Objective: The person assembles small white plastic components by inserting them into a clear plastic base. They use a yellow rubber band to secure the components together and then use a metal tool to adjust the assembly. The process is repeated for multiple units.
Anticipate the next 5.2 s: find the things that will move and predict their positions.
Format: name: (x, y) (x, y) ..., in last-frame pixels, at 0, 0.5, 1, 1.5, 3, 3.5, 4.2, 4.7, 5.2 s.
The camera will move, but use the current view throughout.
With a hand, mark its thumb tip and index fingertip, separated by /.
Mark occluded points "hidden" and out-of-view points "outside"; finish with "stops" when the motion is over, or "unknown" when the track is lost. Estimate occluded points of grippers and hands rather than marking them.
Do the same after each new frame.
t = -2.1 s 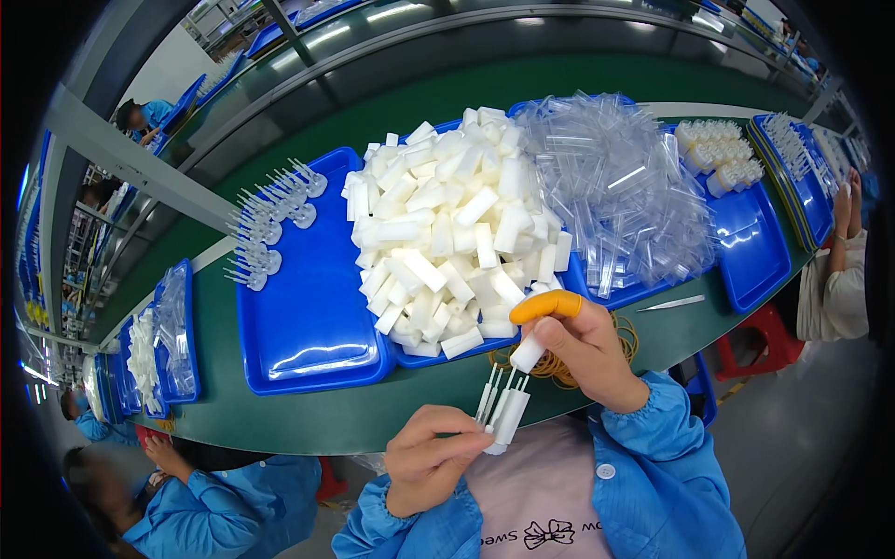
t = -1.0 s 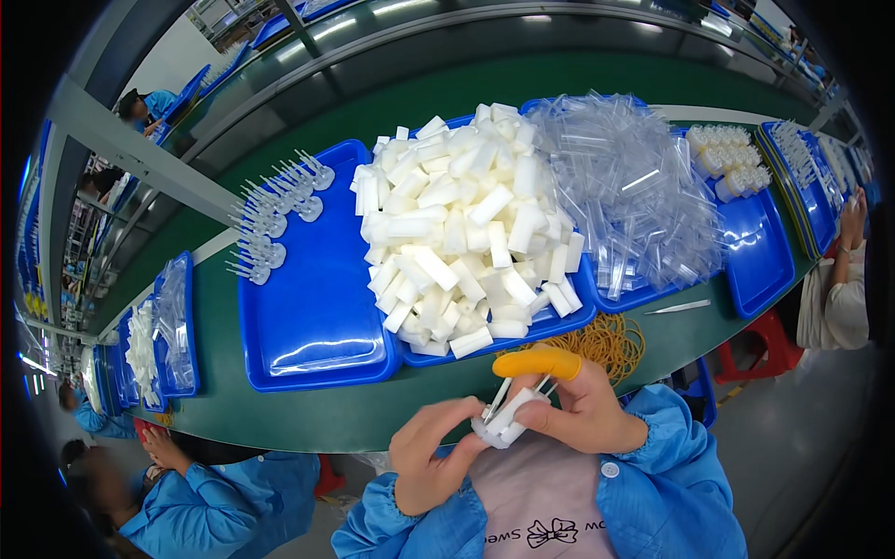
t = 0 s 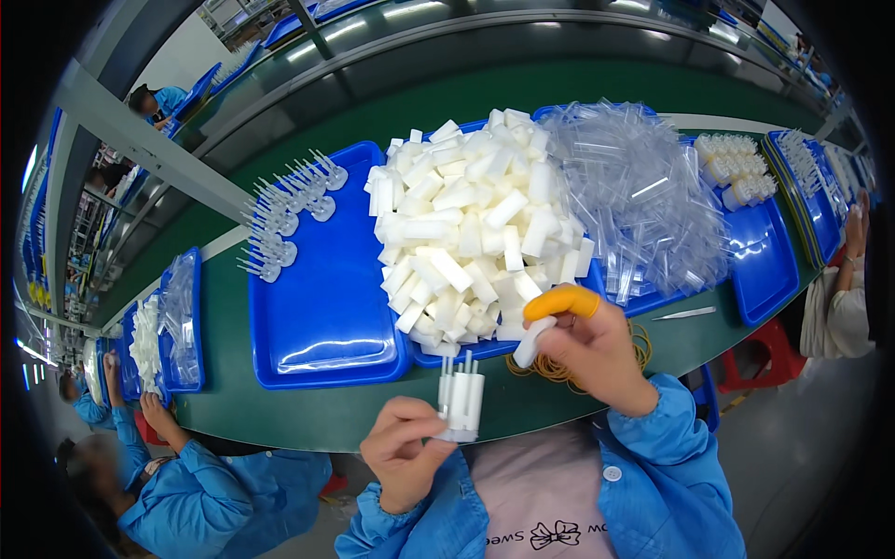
clear plastic pronged base: (459, 411) (510, 427) (514, 427) (508, 427) (501, 408) (505, 400) (515, 418) (497, 397) (498, 397)
white foam block: (533, 342) (538, 340) (537, 350) (516, 419) hidden hidden hidden hidden hidden
white foam block: hidden hidden hidden hidden (505, 325) (513, 347) (524, 408) hidden hidden
left hand: (455, 437)/(441, 421) (503, 461)/(507, 445) (503, 461)/(512, 447) (503, 451)/(478, 433) (488, 439)/(499, 432) (489, 437)/(511, 424) (509, 451)/(505, 445) (499, 428)/(459, 362) (498, 426)/(471, 367)
right hand: (536, 339)/(528, 321) (543, 315)/(523, 292) (536, 328)/(522, 294) (502, 416)/(505, 392) (507, 314)/(493, 281) (513, 330)/(498, 317) (517, 408)/(501, 365) (591, 350)/(603, 286) (643, 293)/(649, 278)

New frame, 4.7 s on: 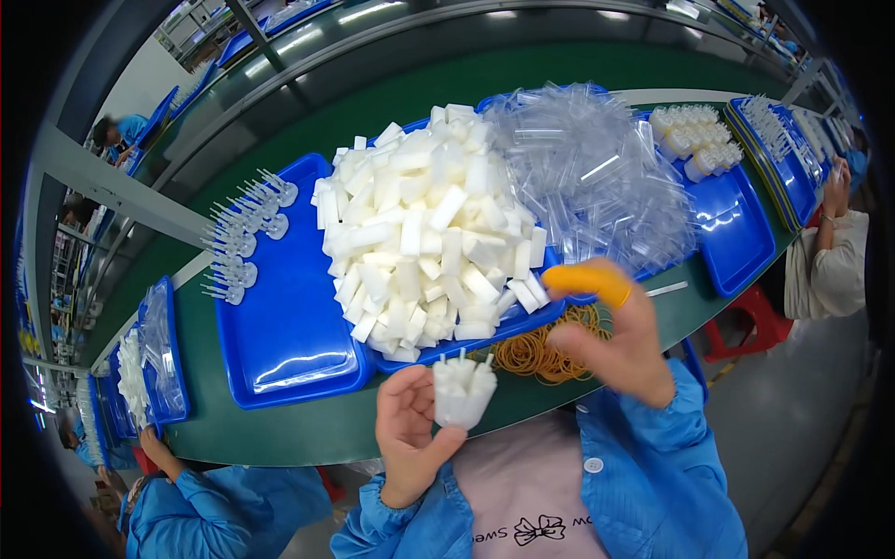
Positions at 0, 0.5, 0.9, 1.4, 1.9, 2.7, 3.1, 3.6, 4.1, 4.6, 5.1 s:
clear plastic pronged base: (460, 398) (461, 398) (497, 401) (500, 404) (503, 406) (504, 403) (502, 397) (491, 381) (493, 385) (505, 403) (495, 376)
clear plastic sleeve: hidden (613, 272) (567, 366) (571, 375) (554, 373) (545, 378) (538, 368) (531, 377) (540, 374) (518, 410) hidden
left hand: (465, 429)/(418, 366) (464, 427)/(431, 370) (489, 435)/(466, 380) (495, 441)/(481, 394) (494, 440)/(485, 391) (495, 437)/(491, 391) (499, 431)/(480, 374) (481, 412)/(458, 364) (486, 423)/(456, 369) (498, 435)/(478, 394) (484, 410)/(465, 369)
right hand: (549, 343)/(554, 276) (606, 277)/(611, 261) (583, 373)/(590, 336) (584, 381)/(594, 342) (582, 382)/(576, 343) (567, 385)/(549, 353) (555, 380)/(546, 336) (561, 379)/(564, 349) (564, 371)/(571, 347) (540, 415)/(544, 391) (569, 283)/(571, 249)

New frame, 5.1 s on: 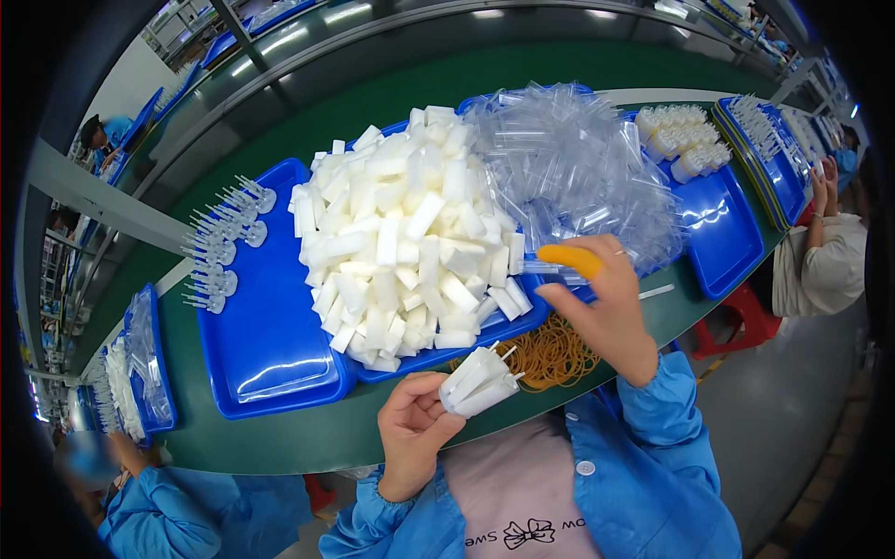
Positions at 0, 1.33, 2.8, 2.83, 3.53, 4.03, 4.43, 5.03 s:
clear plastic pronged base: (475, 386) (496, 409) (477, 375) (476, 374) (485, 401) (472, 380) stops
clear plastic sleeve: hidden (554, 382) (534, 357) (531, 357) (498, 408) hidden hidden hidden
left hand: (465, 419)/(444, 380) (480, 448)/(474, 387) (469, 411)/(449, 373) (469, 411)/(450, 374) (479, 436)/(453, 394) (463, 418)/(438, 376) (459, 423)/(433, 380) (456, 420)/(432, 377)
right hand: (549, 291)/(551, 257) (569, 396)/(567, 369) (563, 362)/(553, 334) (559, 358)/(550, 332) (528, 404)/(530, 385) (534, 349)/(532, 321) (530, 260)/(533, 223) (587, 252)/(581, 230)

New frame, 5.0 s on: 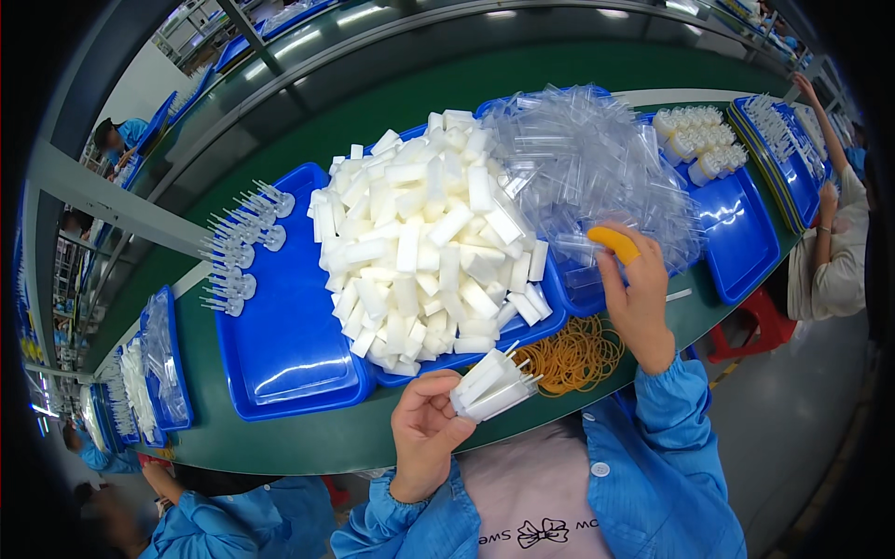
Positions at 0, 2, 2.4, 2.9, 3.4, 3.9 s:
clear plastic pronged base: (488, 389) (511, 404) (517, 402) (494, 372) (487, 404) (473, 404)
clear plastic sleeve: (587, 246) (558, 368) (555, 376) (531, 363) (544, 394) (537, 396)
left hand: (474, 425)/(451, 383) (505, 444)/(493, 395) (507, 441)/(511, 400) (488, 412)/(468, 377) (481, 442)/(451, 389) (475, 445)/(440, 404)
right hand: (606, 257)/(600, 235) (579, 374)/(568, 332) (580, 378)/(573, 346) (570, 361)/(561, 328) (577, 396)/(579, 379) (575, 396)/(575, 378)

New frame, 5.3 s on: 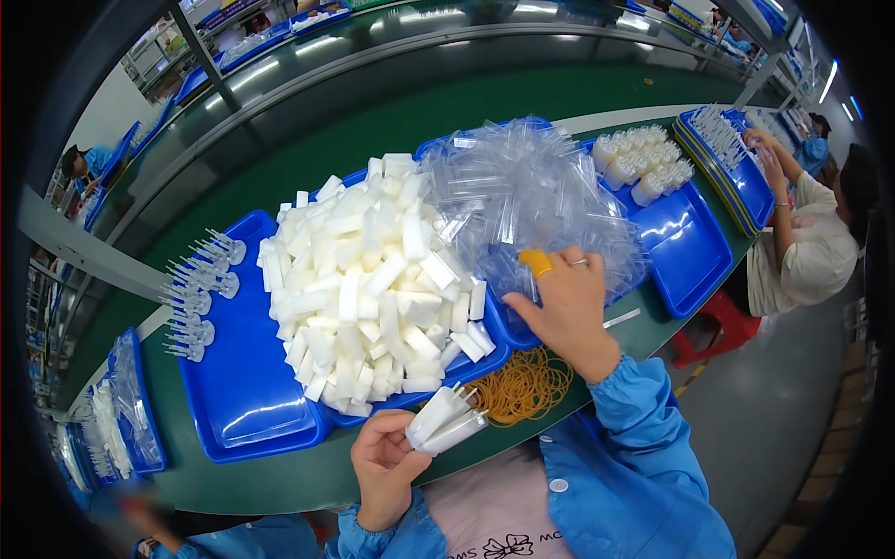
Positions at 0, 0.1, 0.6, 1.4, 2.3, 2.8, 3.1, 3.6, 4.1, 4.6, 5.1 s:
clear plastic pronged base: (442, 423) (442, 423) (451, 422) (466, 432) (486, 448) (460, 415) (455, 429) (471, 444) (443, 422) (453, 424) (461, 430)
clear plastic sleeve: hidden hidden (515, 359) (511, 407) (538, 437) (510, 405) (499, 422) (481, 452) hidden hidden hidden
clear plastic sleeve: hidden hidden hidden hidden hidden hidden hidden hidden hidden (521, 358) (509, 389)
left hand: (431, 457)/(407, 420) (431, 457)/(408, 419) (440, 456)/(417, 418) (464, 476)/(445, 437) (470, 482)/(476, 453) (457, 457)/(432, 411) (444, 460)/(421, 410) (466, 479)/(436, 438) (432, 451)/(410, 415) (449, 460)/(417, 426) (461, 467)/(426, 436)
right hand: (523, 297)/(529, 260) (520, 299)/(523, 261) (522, 374)/(509, 344) (523, 421)/(513, 387) (540, 458)/(522, 414) (530, 407)/(528, 372) (537, 424)/(534, 397) (512, 454)/(508, 434) (518, 347)/(518, 305) (532, 361)/(536, 326) (521, 398)/(523, 352)

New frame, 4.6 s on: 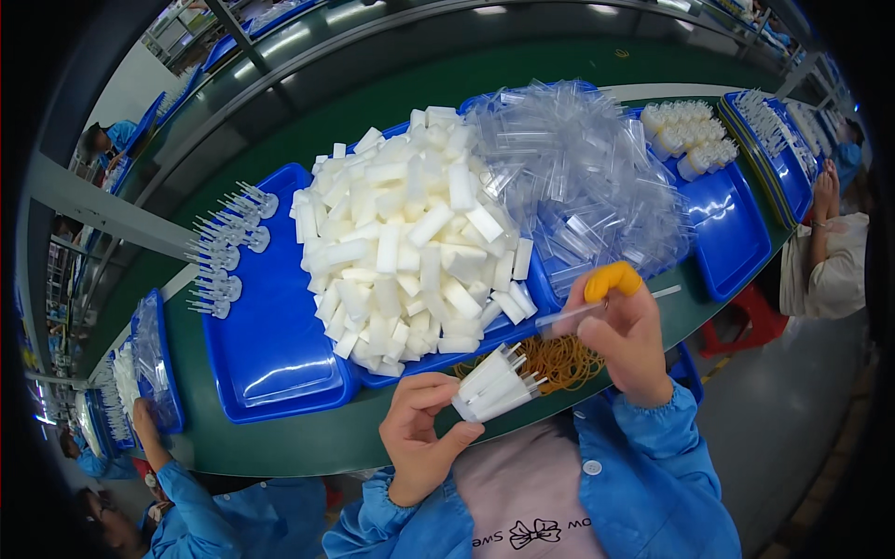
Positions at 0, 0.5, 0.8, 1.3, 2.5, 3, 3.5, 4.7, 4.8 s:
clear plastic pronged base: (491, 389) (499, 396) (512, 396) (518, 400) (395, 444) (384, 437) (394, 431) (490, 461) (500, 447)
clear plastic sleeve: (569, 321) (556, 354) (547, 362) (515, 385) hidden hidden hidden hidden hidden
left hand: (482, 427)/(453, 389) (494, 436)/(461, 400) (509, 437)/(491, 388) (510, 450)/(488, 352) (389, 444)/(404, 394) (387, 427)/(386, 396) (428, 429)/(411, 397) (519, 483)/(511, 446) (522, 455)/(511, 424)
right hand: (580, 326)/(587, 289) (567, 365)/(573, 315) (564, 371)/(571, 325) (554, 394)/(543, 354) (503, 390)/(505, 375) (479, 378)/(470, 365) (487, 383)/(475, 373) (546, 417)/(505, 413) (489, 470)/(466, 455)

